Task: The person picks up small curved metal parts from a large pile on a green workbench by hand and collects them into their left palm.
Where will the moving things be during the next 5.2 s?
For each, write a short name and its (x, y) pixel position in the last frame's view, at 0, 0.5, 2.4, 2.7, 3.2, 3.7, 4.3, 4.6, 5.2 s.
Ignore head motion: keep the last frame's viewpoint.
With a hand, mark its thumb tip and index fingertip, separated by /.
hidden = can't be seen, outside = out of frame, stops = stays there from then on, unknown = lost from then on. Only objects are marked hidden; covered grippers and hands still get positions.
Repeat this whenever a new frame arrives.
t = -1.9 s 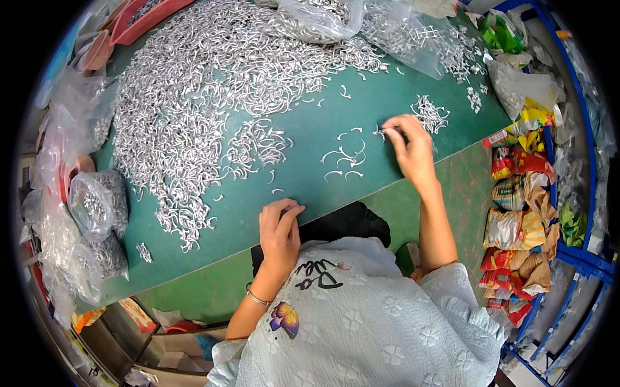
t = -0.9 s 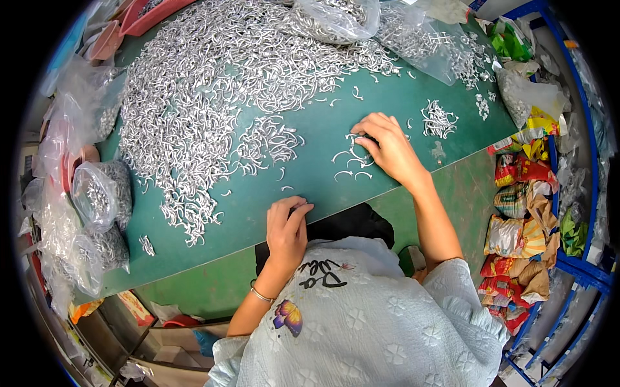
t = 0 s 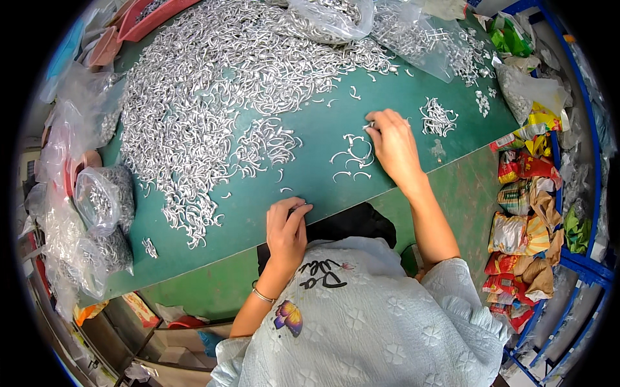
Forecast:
small bunch of curved silver metal parts: (354, 158) (354, 158) (351, 168) (343, 172) (356, 167) (359, 167) (349, 168) (347, 177) (347, 177)
single curved silver metal part: hidden hidden hidden hidden hidden (238, 203) (176, 252) (227, 229) (418, 106)
left hand: (301, 215)/(308, 206) (298, 215)/(308, 206) (320, 169)/(318, 156) (322, 188)/(322, 174) (321, 199)/(323, 184) (241, 213)/(236, 207) (177, 259)/(175, 251) (225, 238)/(221, 228) (413, 111)/(418, 104)
right hand: (369, 129)/(371, 122) (361, 129)/(360, 122) (341, 180)/(343, 157) (339, 175)/(340, 159) (351, 160)/(351, 152) (356, 158)/(353, 150) (348, 159)/(346, 150) (372, 147)/(369, 144) (428, 157)/(430, 148)

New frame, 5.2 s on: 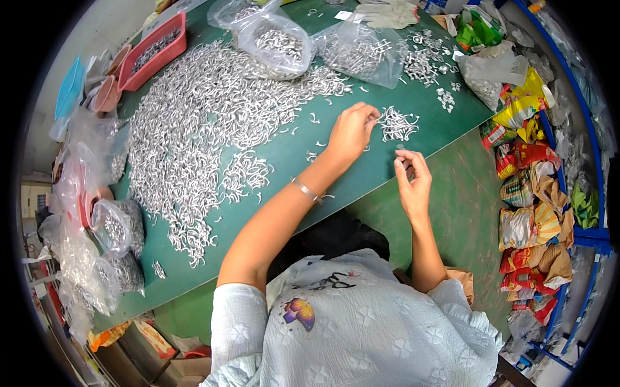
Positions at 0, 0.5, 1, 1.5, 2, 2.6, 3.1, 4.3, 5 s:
small bunch of curved silver metal parts: (324, 197) (324, 197) (307, 196) (312, 233) hidden hidden hidden hidden hidden
left hand: (374, 123)/(377, 115) (319, 196)/(313, 169) (319, 236)/(321, 227) (308, 222)/(324, 219) (148, 279)/(157, 270) (236, 230)/(224, 212) (239, 216)/(241, 203) (247, 232)/(248, 218) (292, 245)/(308, 238)
right hand: (396, 163)/(396, 154) (354, 182)/(348, 173) (320, 197)/(313, 182) (317, 264)/(307, 257) (285, 231)/(278, 230) (290, 183)/(281, 176) (305, 178)/(295, 181) (310, 185)/(300, 174) (268, 213)/(254, 205)

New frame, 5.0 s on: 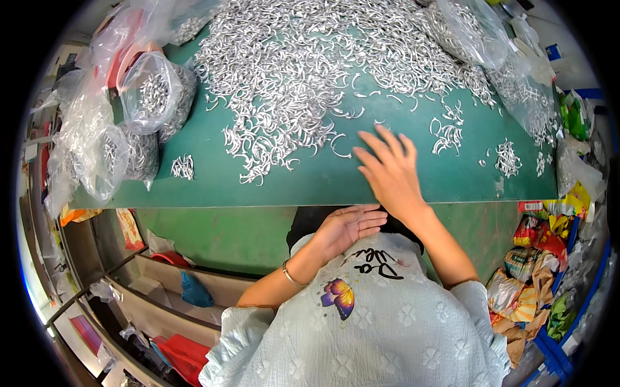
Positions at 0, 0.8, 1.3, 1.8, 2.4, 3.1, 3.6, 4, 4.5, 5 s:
left hand: (362, 208)/(377, 208) (335, 202)/(356, 207) (339, 201)/(349, 204) (333, 189)/(356, 192) (349, 202)/(359, 204) (361, 218)/(372, 214) (344, 204)/(359, 206) (331, 200)/(359, 207) (335, 198)/(358, 207) (336, 200)/(360, 210)
right hand: (364, 165)/(357, 150) (353, 221)/(350, 191) (361, 220)/(356, 191) (357, 234)/(348, 204) (359, 154)/(357, 143) (368, 146)/(369, 134) (335, 148)/(338, 139) (344, 205)/(347, 200) (340, 145)/(343, 137) (352, 157)/(353, 148)

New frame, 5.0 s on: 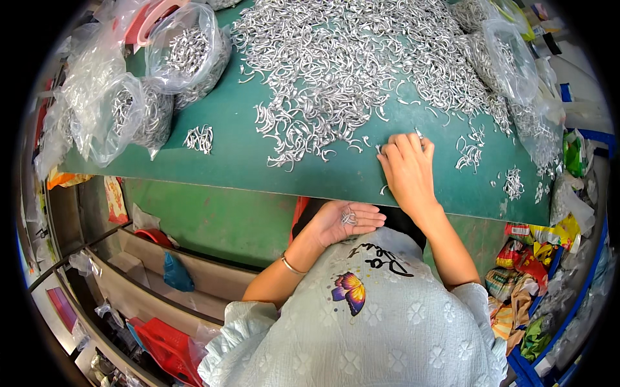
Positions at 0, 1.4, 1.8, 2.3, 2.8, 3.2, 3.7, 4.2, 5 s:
left hand: (352, 198)/(374, 210) (363, 210)/(374, 206) (365, 203)/(380, 207) (364, 202)/(380, 208) (366, 202)/(385, 209) (370, 203)/(379, 214) (359, 200)/(383, 210) (365, 200)/(385, 210) (366, 203)/(377, 209)
right hand: (381, 159)/(385, 150) (376, 159)/(372, 146) (395, 155)/(390, 139) (385, 199)/(384, 187) (402, 180)/(406, 173) (367, 159)/(371, 144) (389, 171)/(393, 166) (406, 172)/(417, 164) (370, 159)/(370, 137)

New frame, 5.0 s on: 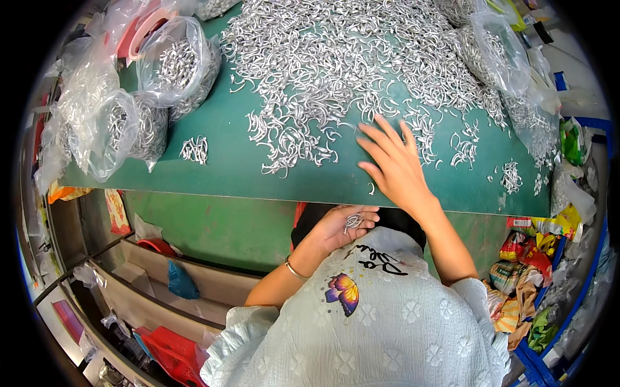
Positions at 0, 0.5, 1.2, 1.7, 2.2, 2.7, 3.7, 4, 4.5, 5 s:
left hand: (362, 205)/(374, 210) (352, 204)/(376, 211) (349, 199)/(368, 209) (354, 201)/(373, 209) (348, 200)/(370, 205) (359, 200)/(376, 208) (350, 196)/(373, 205) (358, 201)/(377, 210) (357, 199)/(378, 206) (355, 200)/(359, 212)
right hand: (363, 161)/(362, 139) (365, 164)/(365, 154) (367, 126)/(374, 112) (365, 155)/(368, 150) (369, 211)/(366, 198) (373, 219)/(375, 207) (363, 215)/(366, 206) (376, 158)/(377, 151) (371, 185)/(373, 171) (376, 183)/(379, 169)

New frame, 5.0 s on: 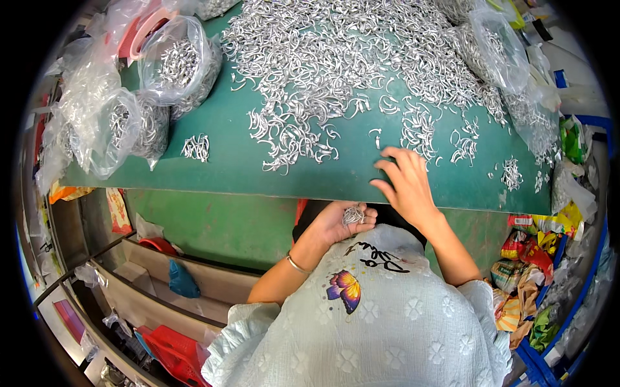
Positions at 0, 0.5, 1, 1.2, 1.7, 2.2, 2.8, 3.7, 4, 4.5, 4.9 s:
handful of curved silver metal parts: (353, 216) (354, 218) (353, 218) (352, 218) (358, 218) (365, 215) (363, 217) (368, 221) (370, 223) (373, 222) (377, 221)
left hand: (356, 198)/(360, 210) (362, 199)/(378, 207) (362, 199)/(367, 210) (361, 200)/(368, 209) (365, 199)/(383, 206) (360, 194)/(381, 199) (368, 196)/(388, 205) (365, 200)/(391, 205) (372, 202)/(394, 207) (372, 201)/(394, 204) (377, 202)/(399, 205)
right hand: (377, 180)/(379, 166) (364, 164)/(358, 152) (382, 134)/(383, 111) (386, 182)/(382, 157) (389, 188)/(393, 165) (377, 239)/(377, 216) (383, 147)/(384, 137) (393, 229)/(393, 218) (398, 228)/(394, 219) (397, 229)/(393, 218) (394, 228)/(398, 222)

